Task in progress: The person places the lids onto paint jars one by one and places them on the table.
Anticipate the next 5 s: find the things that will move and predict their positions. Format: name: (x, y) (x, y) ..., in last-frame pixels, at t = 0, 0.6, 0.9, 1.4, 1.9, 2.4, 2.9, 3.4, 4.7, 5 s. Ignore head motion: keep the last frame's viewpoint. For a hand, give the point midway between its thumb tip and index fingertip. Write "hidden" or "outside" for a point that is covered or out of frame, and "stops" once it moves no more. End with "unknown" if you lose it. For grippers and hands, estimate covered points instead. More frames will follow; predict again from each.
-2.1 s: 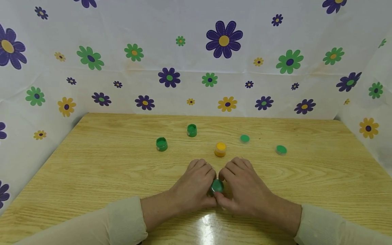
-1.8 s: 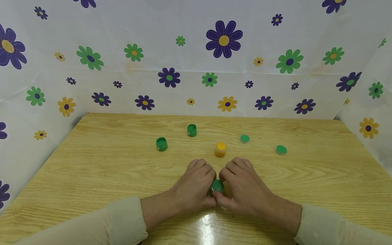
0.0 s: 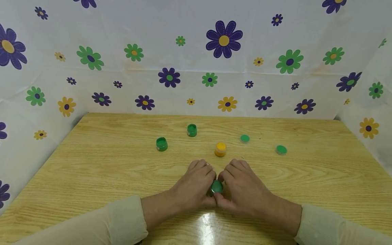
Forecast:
dark green paint jar: (216, 191) (213, 187) (207, 181) (197, 166) (194, 151) (196, 147) stops
dark green lid: (217, 186) (214, 182) (207, 177) (197, 163) (195, 148) (196, 144) stops
bright green paint jar: (162, 144) (162, 144) (162, 144) (162, 144) (162, 144) (162, 144) (162, 144) (161, 144) (165, 153) (170, 162)
bright green lid: (281, 149) (281, 149) (281, 149) (281, 149) (281, 149) (280, 149) (282, 148) (282, 149) (280, 152) (271, 161)
left hand: (208, 189) (206, 183) (199, 178) (190, 165) (188, 152) (190, 147) (173, 142) (159, 142) (160, 156) (164, 163)
right hand: (211, 184) (212, 181) (218, 177) (233, 165) (253, 151) (264, 146) (269, 144) (272, 146) (267, 152) (259, 161)

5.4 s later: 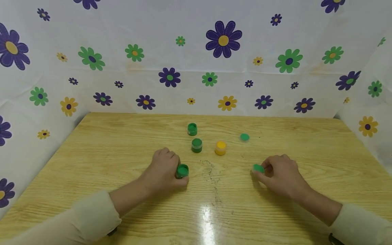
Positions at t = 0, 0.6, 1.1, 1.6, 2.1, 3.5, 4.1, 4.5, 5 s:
bright green paint jar: (182, 171) (206, 179) (215, 180) stops
bright green lid: (258, 169) (235, 175) (225, 169) (222, 174) (219, 176) stops
left hand: (176, 171) (198, 180) (207, 179) stops
right hand: (248, 168) (225, 173) (218, 168) (216, 172) (213, 174) stops

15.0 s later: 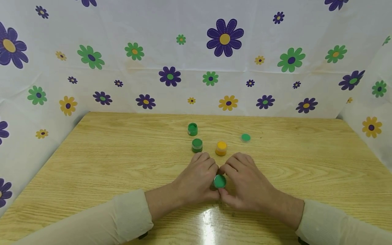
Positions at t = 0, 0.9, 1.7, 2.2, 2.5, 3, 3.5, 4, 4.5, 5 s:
bright green paint jar: (217, 185) (218, 185) (217, 185) (217, 185) (217, 185) (219, 187) (230, 184) (245, 171) (259, 156) (270, 148)
bright green lid: (220, 181) (220, 182) (218, 182) (218, 181) (218, 182) (221, 183) (231, 180) (247, 167) (261, 152) (271, 144)
left hand: (210, 180) (211, 182) (209, 180) (210, 182) (210, 183) (207, 183) (187, 174) (177, 157) (176, 139) (181, 136)
right hand: (212, 179) (214, 180) (211, 179) (213, 179) (213, 179) (215, 180) (225, 178) (239, 167) (252, 152) (262, 143)

